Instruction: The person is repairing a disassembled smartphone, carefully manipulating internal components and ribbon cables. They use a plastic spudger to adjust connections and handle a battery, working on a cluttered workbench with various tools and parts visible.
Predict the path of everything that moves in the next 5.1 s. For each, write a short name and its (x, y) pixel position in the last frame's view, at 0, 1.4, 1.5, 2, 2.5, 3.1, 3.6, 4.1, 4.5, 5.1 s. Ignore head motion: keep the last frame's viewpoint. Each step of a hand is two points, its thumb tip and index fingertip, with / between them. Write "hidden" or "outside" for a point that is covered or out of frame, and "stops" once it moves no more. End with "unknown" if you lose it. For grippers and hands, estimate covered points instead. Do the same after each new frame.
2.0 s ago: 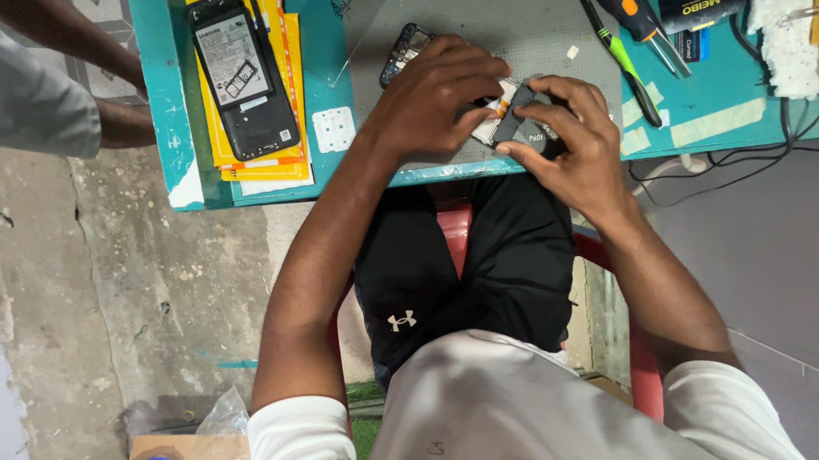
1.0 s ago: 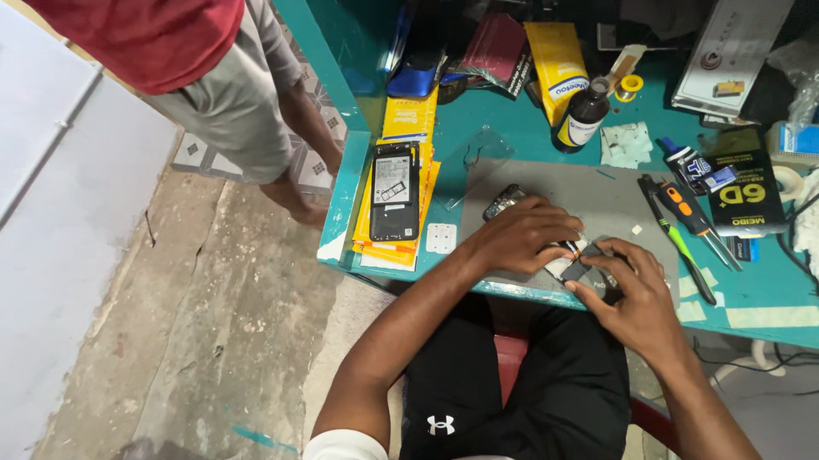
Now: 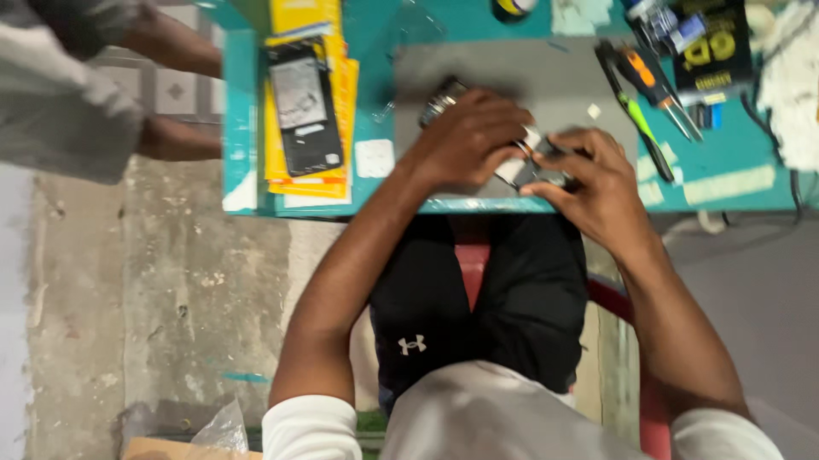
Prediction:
left hand: (517, 154)/(523, 138) (516, 163)/(518, 145) (516, 164)/(517, 147) (515, 187)/(523, 161) (517, 197)/(511, 174) (510, 217)/(512, 179) (516, 219)/(514, 178) (517, 220)/(507, 183) (515, 210)/(512, 180) (516, 208)/(515, 186)
right hand: (524, 196)/(538, 159) (529, 201)/(535, 170) (527, 198)/(532, 164) (538, 174)/(538, 160) (541, 170)/(537, 163) (537, 176)/(543, 152) (537, 174)/(544, 157) (553, 164)/(541, 163) (541, 174)/(539, 162) (544, 169)/(545, 162)

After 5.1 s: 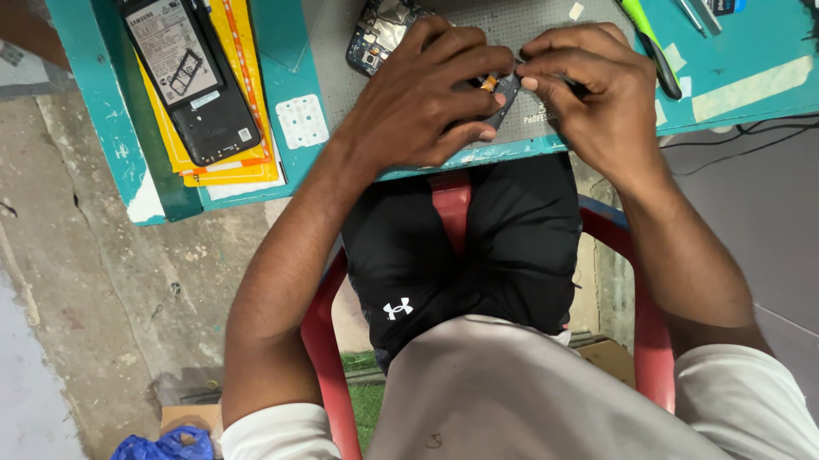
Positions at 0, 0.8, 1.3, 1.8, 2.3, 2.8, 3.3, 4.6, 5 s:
disassembled smartphone: (433, 61) (434, 61) (435, 62) (434, 64) (435, 60) (437, 57) (441, 57) (451, 43) (444, 38)
left hand: (493, 141)/(490, 109) (497, 136)/(494, 106) (493, 137)/(494, 102) (494, 136)/(495, 108) (496, 130)/(500, 103) (483, 114)/(492, 88) (466, 68)/(473, 47) (499, 127)/(525, 78) (225, 57)/(208, 32)
right hand: (525, 80)/(526, 70) (542, 73)/(534, 68) (530, 92)/(531, 76) (547, 80)/(534, 91) (551, 78)/(531, 81) (549, 84)/(525, 84) (544, 97)/(514, 82) (510, 111)/(540, 76) (498, 113)/(532, 77)

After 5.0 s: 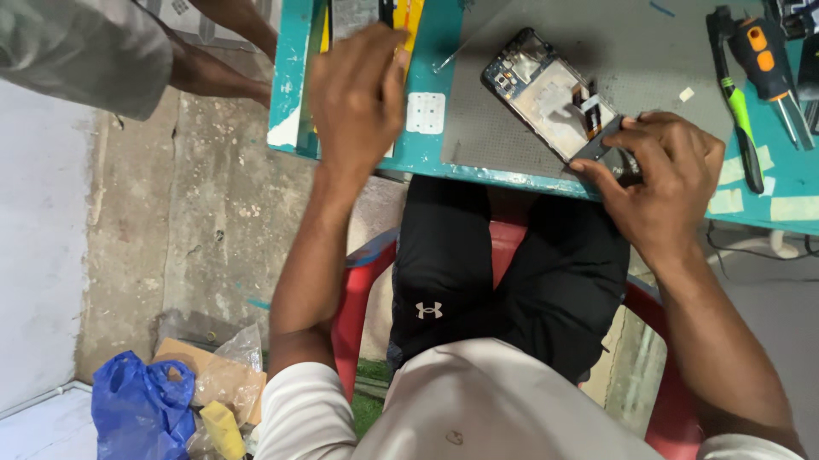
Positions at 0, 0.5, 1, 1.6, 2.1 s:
left hand: (398, 59)/(399, 39) (375, 74)/(368, 48) (366, 83)/(368, 62) (361, 74)/(357, 62) (362, 46)/outside

